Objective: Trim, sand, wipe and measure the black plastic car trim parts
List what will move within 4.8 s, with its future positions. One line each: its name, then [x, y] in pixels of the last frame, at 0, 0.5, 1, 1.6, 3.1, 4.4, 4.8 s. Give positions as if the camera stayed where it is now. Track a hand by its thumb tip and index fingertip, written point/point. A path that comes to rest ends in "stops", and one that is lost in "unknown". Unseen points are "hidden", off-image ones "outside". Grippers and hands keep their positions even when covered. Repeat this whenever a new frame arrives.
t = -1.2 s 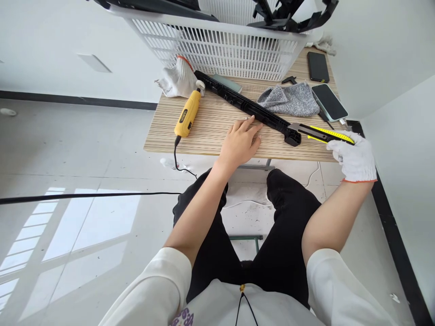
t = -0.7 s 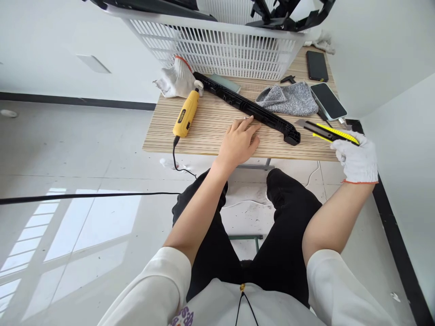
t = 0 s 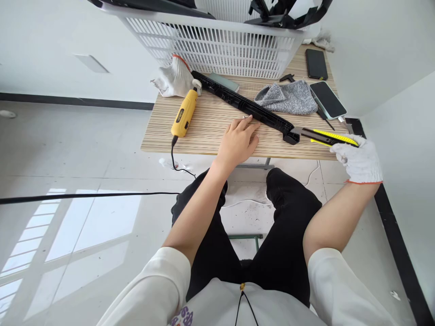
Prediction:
long black plastic trim part: [246, 105] [246, 105] [246, 105] [246, 105] [247, 110] [264, 125] [270, 128]
yellow and black utility knife: [326, 139] [327, 140] [329, 132] [312, 120] [299, 115] [302, 113] [296, 111]
left hand: [255, 135]/[260, 124] [255, 136]/[261, 124] [255, 136]/[261, 125] [255, 135]/[262, 125] [257, 137]/[260, 121] [264, 144]/[265, 146] [271, 149]/[273, 139]
right hand: [330, 149]/[336, 140] [332, 149]/[337, 140] [331, 147]/[337, 139] [315, 133]/[319, 129] [302, 124]/[307, 124] [305, 123]/[313, 127] [300, 121]/[305, 122]

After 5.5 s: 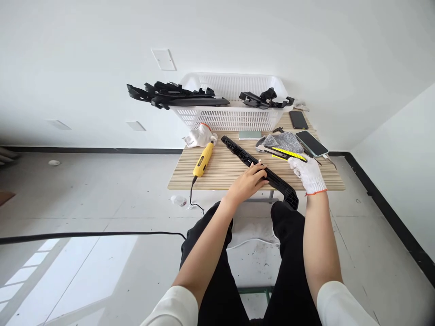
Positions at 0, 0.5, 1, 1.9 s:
left hand: [267, 181]/[266, 180] [264, 180]/[259, 177] [264, 177]/[249, 182] [252, 181]/[253, 184]

